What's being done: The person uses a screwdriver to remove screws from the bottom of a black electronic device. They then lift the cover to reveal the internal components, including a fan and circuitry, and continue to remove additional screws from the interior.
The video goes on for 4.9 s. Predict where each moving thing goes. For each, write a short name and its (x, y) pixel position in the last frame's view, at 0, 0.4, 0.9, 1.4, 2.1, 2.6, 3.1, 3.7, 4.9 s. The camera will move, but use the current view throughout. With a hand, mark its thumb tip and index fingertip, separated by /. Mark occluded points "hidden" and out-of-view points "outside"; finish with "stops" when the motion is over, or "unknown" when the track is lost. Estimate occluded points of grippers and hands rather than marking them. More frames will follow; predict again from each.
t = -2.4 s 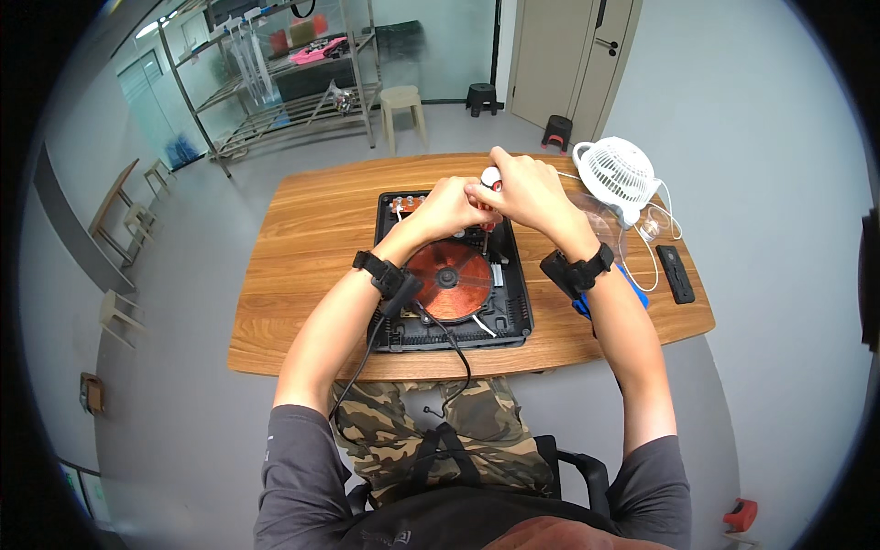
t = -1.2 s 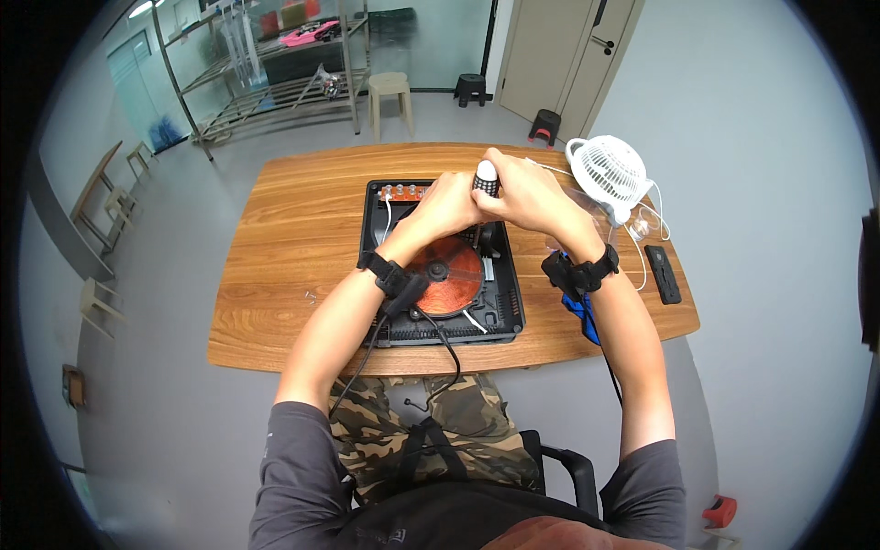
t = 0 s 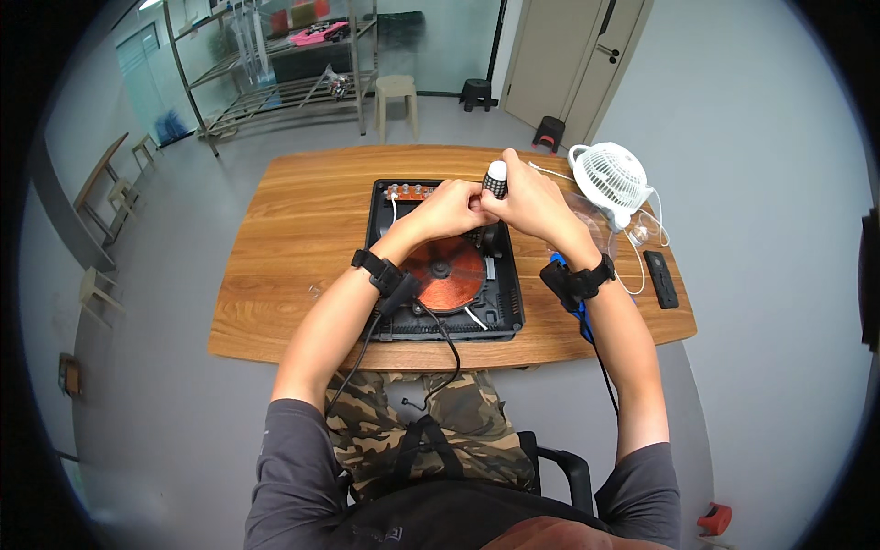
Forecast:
red and white screwdriver: (492, 201) (489, 206) (492, 202) (487, 198) (460, 188) (437, 197) (409, 204) (393, 222) (420, 269)
small silver screw: hidden hidden hidden hidden (445, 230) (429, 232) (396, 243) (318, 281) hidden
left hand: (495, 219)/(483, 209) (494, 220)/(484, 206) (494, 223)/(483, 209) (496, 216)/(482, 200) (440, 235)/(439, 226) (425, 239)/(419, 235) (394, 252)/(389, 247) (315, 276)/(315, 275) (406, 277)/(404, 261)
right hand: (482, 192)/(507, 175) (481, 187)/(506, 178) (481, 187)/(504, 168) (476, 185)/(502, 179) (452, 161)/(478, 160) (430, 168)/(455, 165) (400, 176)/(426, 172) (384, 197)/(408, 189) (410, 247)/(422, 226)

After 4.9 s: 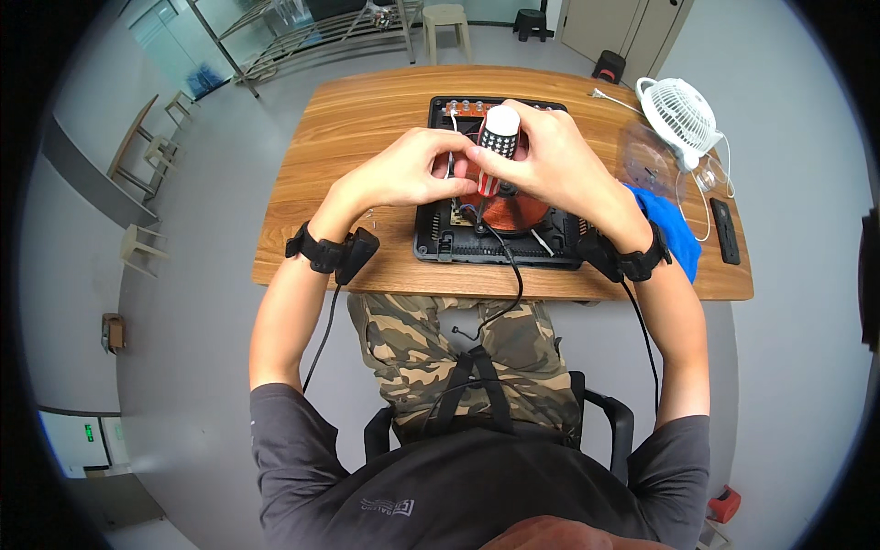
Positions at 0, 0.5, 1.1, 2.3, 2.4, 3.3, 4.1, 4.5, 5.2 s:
left hand: (471, 191)/(468, 175) (480, 209)/(463, 191) (473, 207)/(466, 188) (489, 210)/(475, 193) (489, 207)/(475, 190) (485, 201)/(470, 186) (488, 203)/(476, 183) (487, 194)/(471, 176) (474, 194)/(452, 183)
right hand: (477, 156)/(490, 135) (467, 175)/(484, 152) (465, 186)/(482, 154) (472, 162)/(485, 145) (474, 157)/(489, 141) (472, 164)/(487, 143) (471, 165)/(486, 139) (478, 155)/(488, 135) (477, 166)/(482, 139)

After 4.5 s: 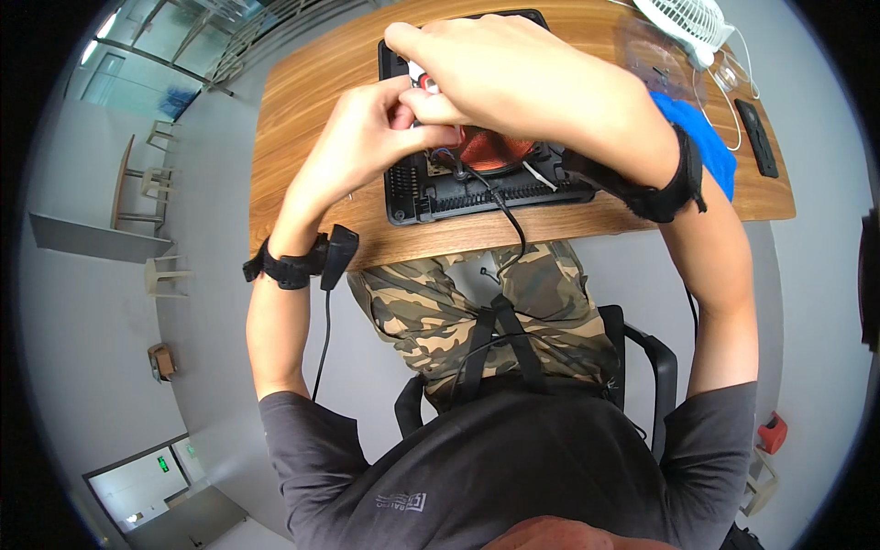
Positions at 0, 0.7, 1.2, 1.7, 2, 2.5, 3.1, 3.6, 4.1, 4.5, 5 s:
red and white screwdriver: (433, 110) (425, 118) (418, 121) (413, 110) (411, 107) (411, 117) (410, 128) (419, 121) (426, 117) (430, 110) (449, 112)
left hand: (449, 136)/(427, 118) (435, 138)/(406, 133) (436, 144)/(415, 134) (438, 142)/(419, 123) (450, 143)/(427, 128) (450, 146)/(430, 127) (445, 132)/(428, 112) (442, 144)/(428, 122) (444, 140)/(423, 119) (436, 173)/(426, 157) (452, 181)/(445, 169)
right hand: (413, 95)/(423, 65) (403, 112)/(405, 74) (401, 112)/(403, 86) (397, 111)/(400, 70) (391, 110)/(409, 70) (387, 114)/(407, 64) (402, 120)/(399, 77) (404, 120)/(426, 79) (404, 114)/(424, 69) (402, 100)/(429, 57) (409, 93)/(437, 46)

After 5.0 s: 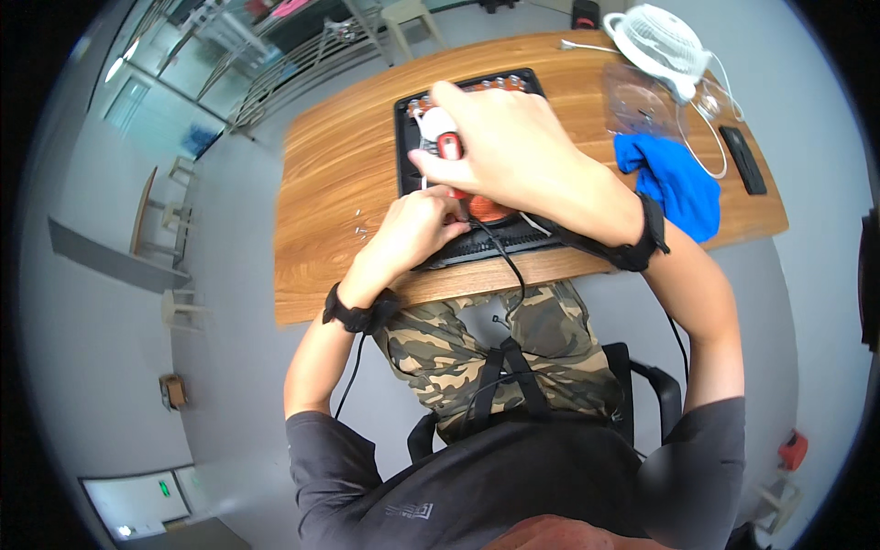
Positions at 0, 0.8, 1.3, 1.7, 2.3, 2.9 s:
red and white screwdriver: (455, 173) (452, 183) (504, 172) (619, 167) (616, 191) (613, 194)
small silver screw: hidden (466, 218) (424, 207) (394, 199) (363, 191) (351, 214)
left hand: (462, 230)/(455, 220) (472, 225)/(464, 217) (360, 201)/(358, 199) (356, 207)/(355, 206) (368, 190)/(362, 182) (487, 201)/(465, 164)
right hand: (424, 157)/(445, 115) (440, 152)/(469, 114) (496, 120)/(526, 102) (600, 127)/(627, 130) (597, 162)/(624, 161) (584, 135)/(606, 123)

